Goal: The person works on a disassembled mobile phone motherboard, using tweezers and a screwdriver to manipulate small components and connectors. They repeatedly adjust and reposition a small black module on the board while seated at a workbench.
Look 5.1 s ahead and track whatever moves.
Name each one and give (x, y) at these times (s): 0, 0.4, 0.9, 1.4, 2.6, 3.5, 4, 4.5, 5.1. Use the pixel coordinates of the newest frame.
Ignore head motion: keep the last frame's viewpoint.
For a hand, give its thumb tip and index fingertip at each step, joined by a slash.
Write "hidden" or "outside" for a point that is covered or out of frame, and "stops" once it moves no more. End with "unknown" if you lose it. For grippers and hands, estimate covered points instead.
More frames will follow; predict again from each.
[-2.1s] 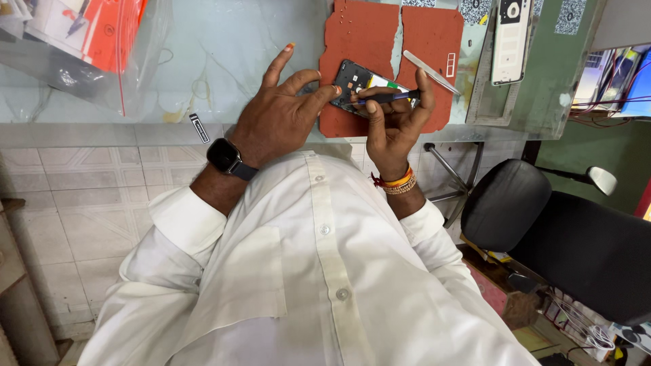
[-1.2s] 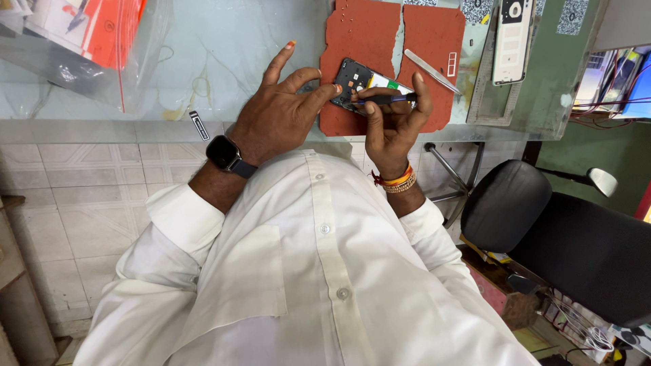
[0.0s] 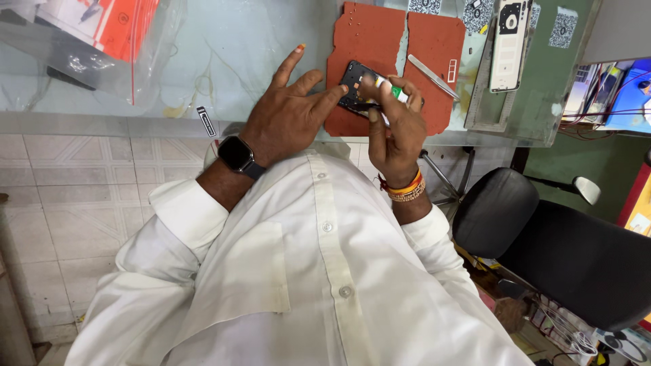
dark blue precision screwdriver: (382, 103) (391, 106) (377, 99) (364, 92) (407, 33) (398, 71) (398, 69) (393, 71) (376, 78)
left hand: (328, 104)/(341, 88) (328, 105)/(342, 88) (322, 102)/(341, 87) (326, 106)/(345, 85) (336, 125)/(343, 82) (332, 120)/(344, 74) (336, 126)/(346, 77) (333, 122)/(344, 80) (336, 128)/(346, 85)
right hand: (364, 111)/(378, 89) (354, 114)/(374, 90) (361, 110)/(376, 86) (350, 106)/(372, 71) (390, 34)/(455, 7) (380, 71)/(439, 40) (378, 70)/(439, 41) (373, 72)/(429, 42) (375, 78)/(390, 49)

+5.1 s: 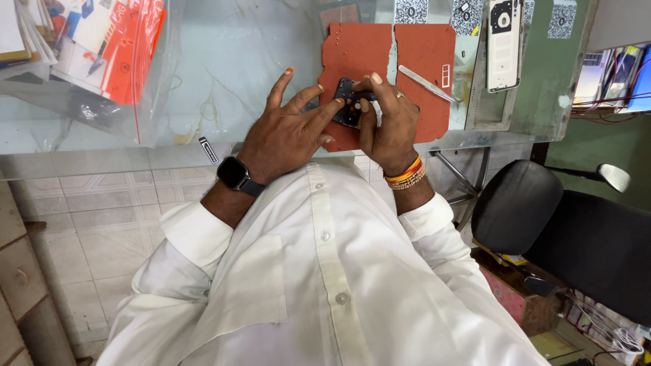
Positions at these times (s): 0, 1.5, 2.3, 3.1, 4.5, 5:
opened smartphone with exposed battery: (356, 106) (356, 106) (356, 106) (380, 118) (449, 89) (438, 93)
dark blue precision screwdriver: (364, 96) (369, 84) (364, 87) hidden (428, 123) (433, 108)
left hand: (335, 143)/(340, 102) (334, 137)/(339, 117) (330, 135)/(339, 118) (331, 136)/(337, 119) (378, 61)/(362, 7) (378, 65)/(362, 4)
right hand: (366, 95)/(373, 70) (352, 88)/(369, 53) (352, 90)/(364, 56) (392, 127)/(416, 80) (413, 97)/(422, 90) (404, 99)/(404, 92)

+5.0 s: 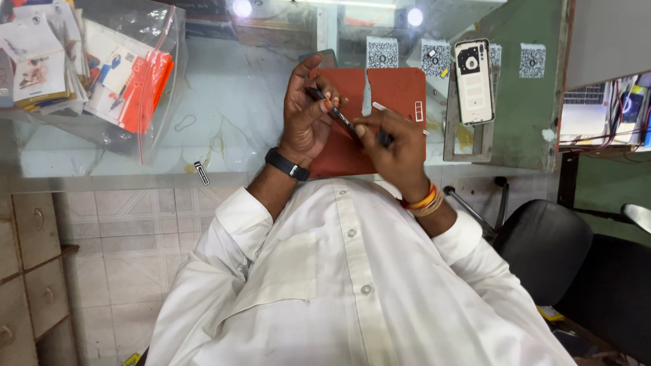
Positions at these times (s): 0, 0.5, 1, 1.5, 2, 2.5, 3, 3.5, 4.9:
opened smartphone with exposed battery: (339, 116) (341, 118) (344, 119) (345, 119) (346, 122) (346, 122) (347, 123) (337, 121) (345, 131)
dark blue precision screwdriver: (384, 137) (381, 102) (383, 102) (386, 101) (388, 100) (389, 100) (391, 102) (384, 132) (387, 111)
left hand: (331, 101)/(319, 54) (336, 102)/(322, 55) (343, 104)/(327, 57) (347, 107)/(330, 56) (349, 106)/(332, 54) (348, 107)/(332, 55) (350, 108)/(333, 54) (334, 117)/(322, 59) (328, 159)/(327, 129)
right hand: (357, 130)/(358, 123) (355, 116)/(354, 118) (356, 118)/(359, 120) (358, 119)/(363, 122) (362, 118)/(362, 120) (361, 119)/(362, 119) (362, 120)/(363, 120) (357, 154)/(358, 131) (374, 122)/(373, 104)

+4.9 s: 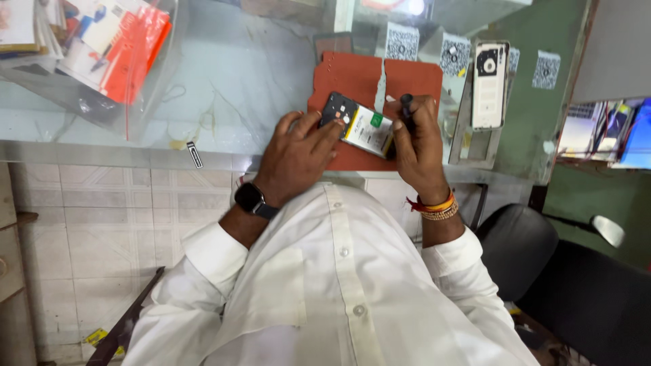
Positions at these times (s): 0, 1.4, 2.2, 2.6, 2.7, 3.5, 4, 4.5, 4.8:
dark blue precision screwdriver: (408, 110) (388, 71) (383, 66) (383, 78) (379, 81) (377, 83) (374, 83) (374, 83) (370, 87)
left hand: (337, 154)/(340, 122) (338, 152)/(334, 119) (342, 153)/(336, 118) (342, 154)/(336, 118) (342, 153)/(336, 117) (343, 153)/(331, 106) (346, 153)/(333, 110) (345, 152)/(333, 116) (345, 151)/(340, 121)
right hand: (392, 120)/(395, 101) (380, 76)/(415, 41) (375, 71)/(411, 35) (372, 84)/(408, 49) (369, 88)/(404, 52) (367, 90)/(400, 54) (365, 90)/(396, 55) (365, 91)/(396, 55) (361, 95)/(386, 63)

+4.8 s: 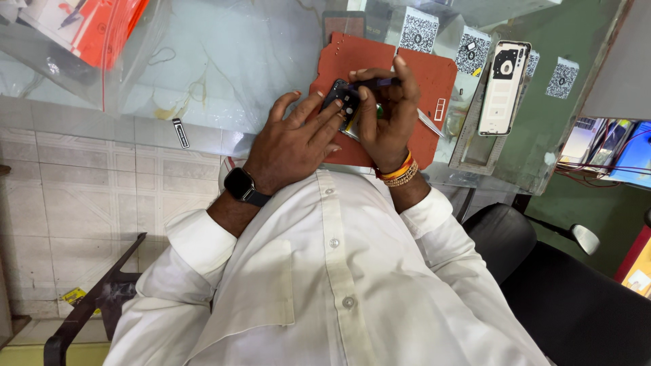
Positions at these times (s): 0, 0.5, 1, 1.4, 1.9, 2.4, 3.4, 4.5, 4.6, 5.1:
dark blue precision screwdriver: (373, 82) (359, 86) (352, 85) (350, 86) (349, 81) (350, 85) (380, 45) (365, 92) stops
left hand: (339, 146)/(337, 114) (311, 132)/(310, 119) (307, 130)/(308, 123) (303, 127)/(303, 118) (322, 138)/(326, 126) (322, 139)/(327, 128) (322, 141)/(323, 132) (311, 133)/(314, 111) stops
right hand: (362, 89)/(394, 58) (345, 95)/(352, 71) (348, 85)/(350, 49) (343, 88)/(345, 53) (344, 85)/(346, 52) (345, 84)/(347, 51) (363, 51)/(402, 13) (350, 96)/(393, 56) stops

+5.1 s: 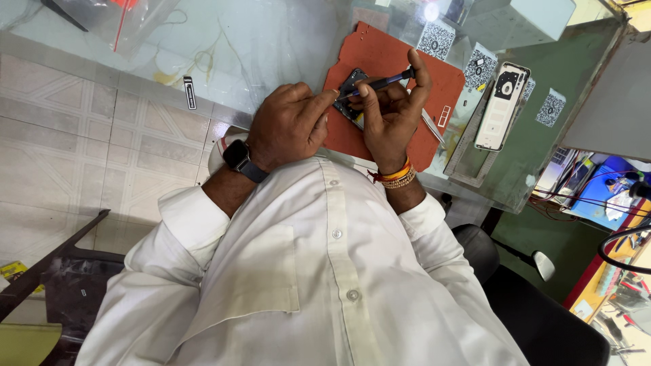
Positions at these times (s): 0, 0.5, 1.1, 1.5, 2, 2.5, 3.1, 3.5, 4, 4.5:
dark blue precision screwdriver: (379, 83) (378, 87) (379, 87) (376, 94) (361, 98) hidden hidden hidden (427, 21) (419, 22)
left hand: (324, 117)/(334, 91) (324, 116)/(335, 92) (324, 113)/(333, 89) (323, 117)/(332, 97) (335, 134)/(337, 124) (340, 137)/(341, 131) (340, 134)/(342, 128) (338, 132)/(338, 126) (333, 117)/(335, 103) (332, 118)/(334, 103)
right hand: (364, 86)/(413, 53) (364, 92)/(412, 60) (364, 92)/(413, 61) (358, 96)/(402, 67) (348, 103)/(365, 75) (339, 107)/(351, 72) (336, 109)/(349, 70) (333, 107)/(342, 74) (406, 24)/outside (402, 23)/outside

